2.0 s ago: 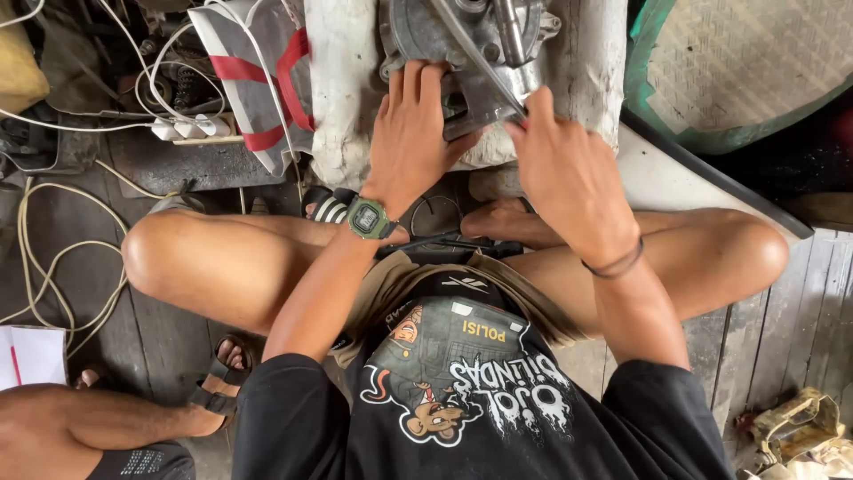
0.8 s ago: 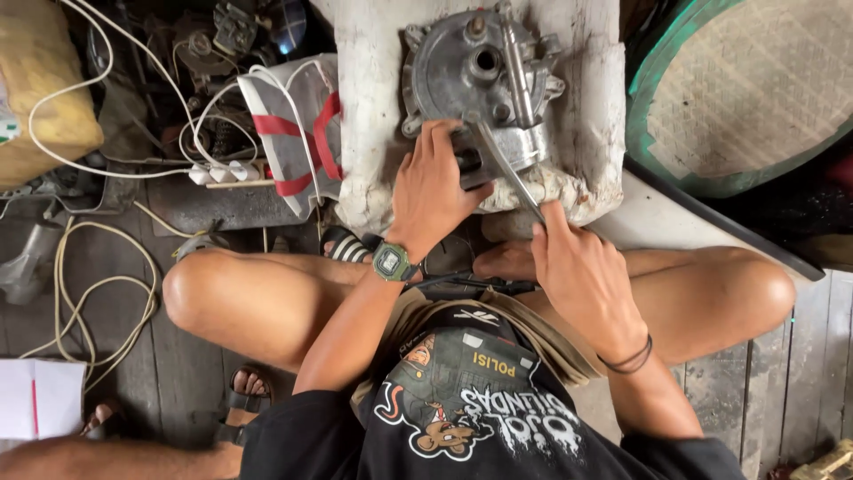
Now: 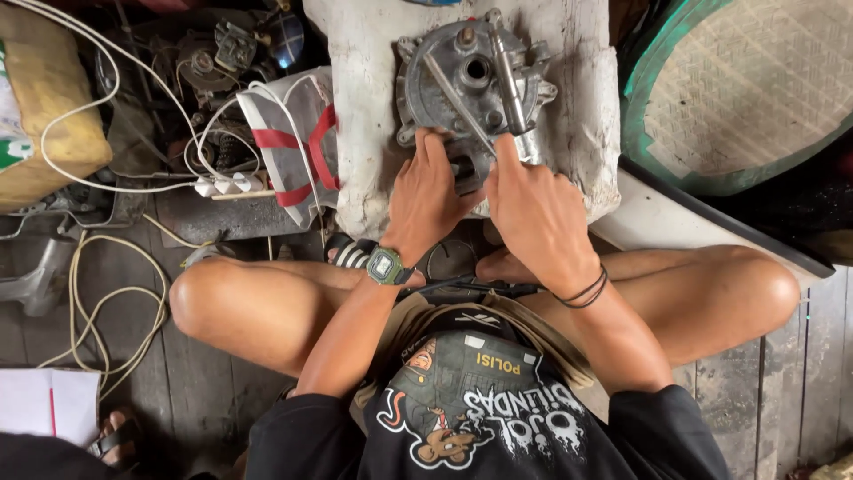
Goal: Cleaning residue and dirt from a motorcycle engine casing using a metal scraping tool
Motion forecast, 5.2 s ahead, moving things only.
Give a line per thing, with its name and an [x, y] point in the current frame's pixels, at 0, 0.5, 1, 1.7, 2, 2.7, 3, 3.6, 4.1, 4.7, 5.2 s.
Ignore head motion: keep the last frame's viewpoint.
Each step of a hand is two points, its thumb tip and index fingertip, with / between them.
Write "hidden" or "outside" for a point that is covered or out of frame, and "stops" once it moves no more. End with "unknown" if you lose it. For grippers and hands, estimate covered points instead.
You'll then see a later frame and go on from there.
wire brush with red handle: [469, 117] [472, 121] [482, 131] [499, 160] [485, 123] [495, 144] [499, 151] [499, 137] stops
left hand: [480, 178]/[441, 133] [477, 187]/[449, 143] [476, 186]/[448, 139] [478, 179]/[448, 132] [480, 174]/[452, 126] [481, 176]/[450, 134] [481, 175]/[452, 129] [332, 215]/[304, 170] [315, 301]/[339, 272] [462, 187]/[422, 128] [492, 179]/[466, 131]
right hand: [499, 171]/[508, 168] [505, 177]/[512, 178] [514, 186]/[519, 183] [525, 223]/[535, 205] [510, 187]/[524, 180] [512, 200]/[527, 185] [517, 210]/[530, 194] [519, 197]/[526, 180] [516, 187]/[523, 166] [528, 192]/[530, 178] [525, 190]/[526, 181]

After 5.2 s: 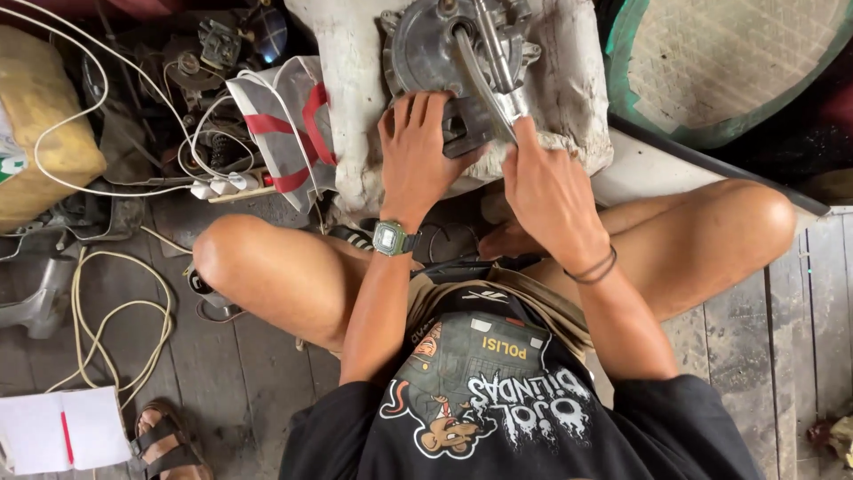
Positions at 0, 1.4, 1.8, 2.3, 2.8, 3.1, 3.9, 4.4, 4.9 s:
wire brush with red handle: [485, 91] [467, 78] [485, 110] [482, 93] [479, 91] [478, 115] [492, 120] [511, 136] [482, 131]
grey metal engine casing with shaft: [457, 64] [454, 60] [456, 65] [455, 66] [449, 66] [443, 64] [460, 79] [465, 95] [468, 93]
left hand: [484, 145]/[453, 96] [468, 149]/[447, 103] [472, 151]/[446, 110] [473, 149]/[446, 106] [468, 143]/[441, 98] [463, 143]/[437, 99] [485, 153]/[461, 101] [492, 169]/[476, 108] [477, 176]/[460, 122]
right hand: [517, 149]/[517, 141] [503, 128]/[499, 124] [516, 167]/[516, 162] [518, 152]/[515, 148] [507, 149]/[514, 143] [513, 170]/[513, 162] [522, 187]/[532, 163] [535, 208]/[547, 178] [519, 209]/[533, 186]

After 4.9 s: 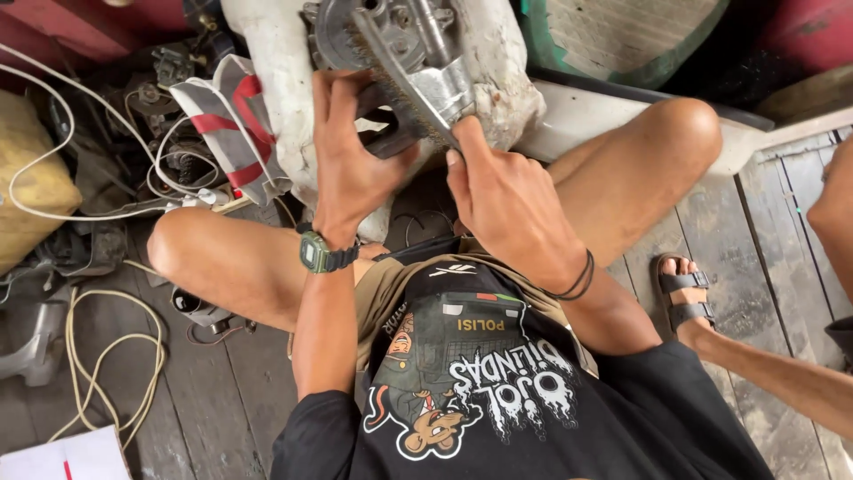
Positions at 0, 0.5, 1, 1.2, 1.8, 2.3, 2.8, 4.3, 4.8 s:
wire brush with red handle: [404, 83] [401, 93] [395, 91] [386, 74] [399, 98] [430, 87] [453, 80] [394, 45] [399, 42]
left hand: [415, 137]/[382, 78] [419, 145]/[381, 81] [404, 136]/[367, 87] [416, 146]/[372, 94] [399, 133]/[365, 83] [421, 122]/[384, 69] [422, 128]/[391, 70] [433, 132]/[380, 87] [424, 139]/[384, 85]
right hand: [459, 162]/[467, 134] [453, 165]/[463, 146] [449, 161]/[458, 140] [439, 143]/[445, 113] [452, 164]/[457, 156] [470, 146]/[477, 128] [480, 141]/[491, 131] [431, 96]/[436, 75] [426, 94]/[433, 73]

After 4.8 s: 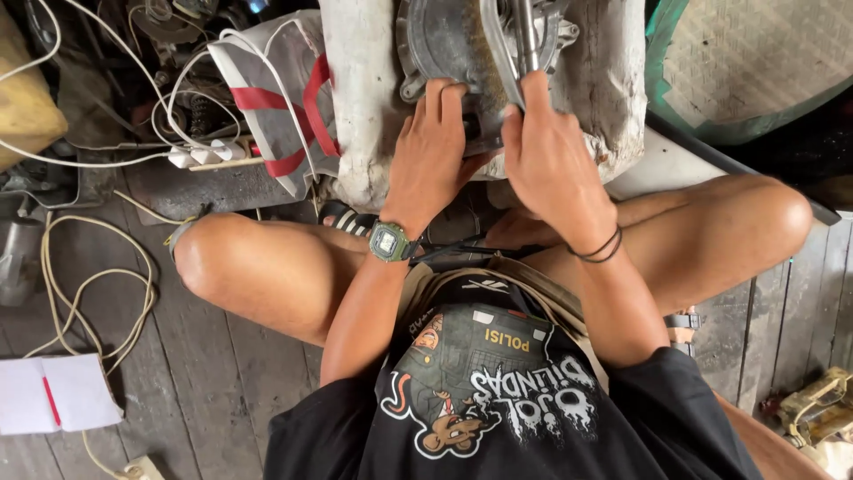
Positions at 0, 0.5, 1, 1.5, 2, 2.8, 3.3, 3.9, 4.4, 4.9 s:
wire brush with red handle: [498, 56] [508, 36] [514, 46] [534, 79] [519, 81] [518, 101] [512, 94] [517, 109] [490, 64] [511, 77]
right hand: [512, 118]/[526, 100] [525, 108]/[530, 107] [529, 116]/[533, 114] [545, 148]/[547, 80] [530, 152]/[539, 84] [530, 183]/[537, 116] [531, 166]/[535, 98] [531, 169]/[541, 138] [500, 116]/[516, 111] [513, 136]/[534, 114]

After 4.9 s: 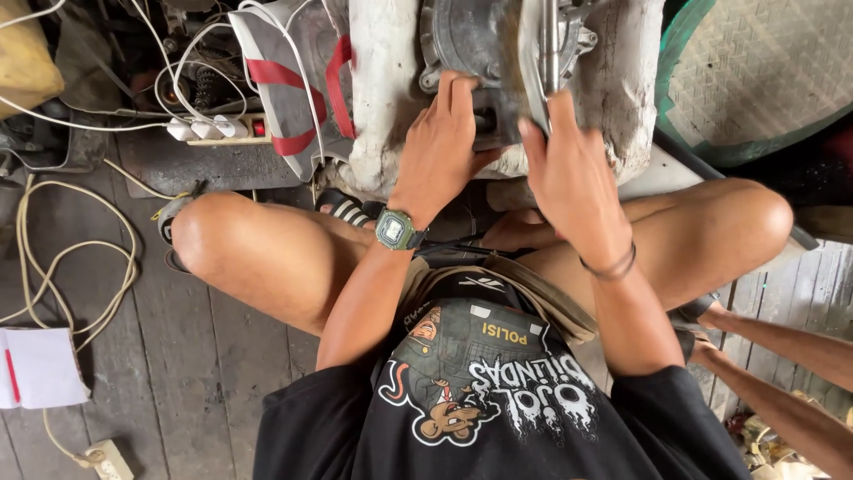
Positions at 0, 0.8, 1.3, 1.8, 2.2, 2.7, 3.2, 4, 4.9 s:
wire brush with red handle: [529, 69] [514, 49] [524, 102] [526, 106] [540, 104] [536, 123] [501, 66] [537, 111] [544, 55]
left hand: [502, 145]/[469, 85] [497, 145]/[472, 84] [502, 152]/[475, 90] [515, 145]/[509, 69] [496, 114]/[497, 86] [495, 157]/[464, 86] [491, 146]/[454, 89] [497, 138]/[457, 66] [508, 133]/[464, 68]
right hand: [527, 129]/[548, 109] [539, 94]/[558, 78] [575, 112]/[581, 100] [584, 103]/[586, 94] [588, 115]/[607, 73] [578, 174]/[595, 146] [531, 135]/[554, 119] [549, 188]/[563, 172] [547, 111]/[563, 108]

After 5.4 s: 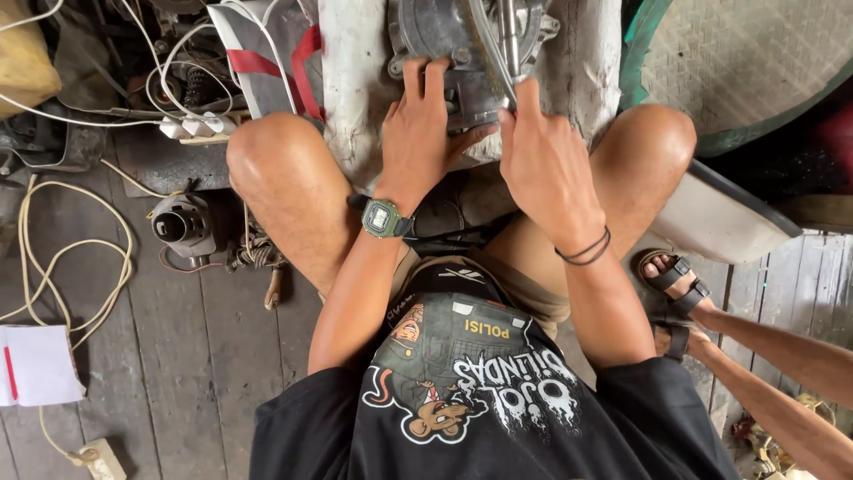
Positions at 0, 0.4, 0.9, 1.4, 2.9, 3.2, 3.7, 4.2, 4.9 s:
wire brush with red handle: [490, 56] [497, 60] [492, 50] [490, 52] [504, 58] [514, 73] [505, 94] [515, 118] [488, 61]
left hand: [492, 126]/[441, 60] [495, 127]/[445, 64] [501, 127]/[443, 63] [485, 130]/[449, 68] [481, 135]/[448, 72] [495, 129]/[448, 70] [493, 137]/[443, 75] stops
right hand: [507, 117]/[526, 102] [514, 129]/[532, 116] [511, 123]/[530, 105] [509, 122]/[527, 102] [512, 120]/[529, 103] [524, 143]/[547, 119] [526, 180]/[535, 122] [540, 204]/[547, 145] [517, 157]/[511, 93]

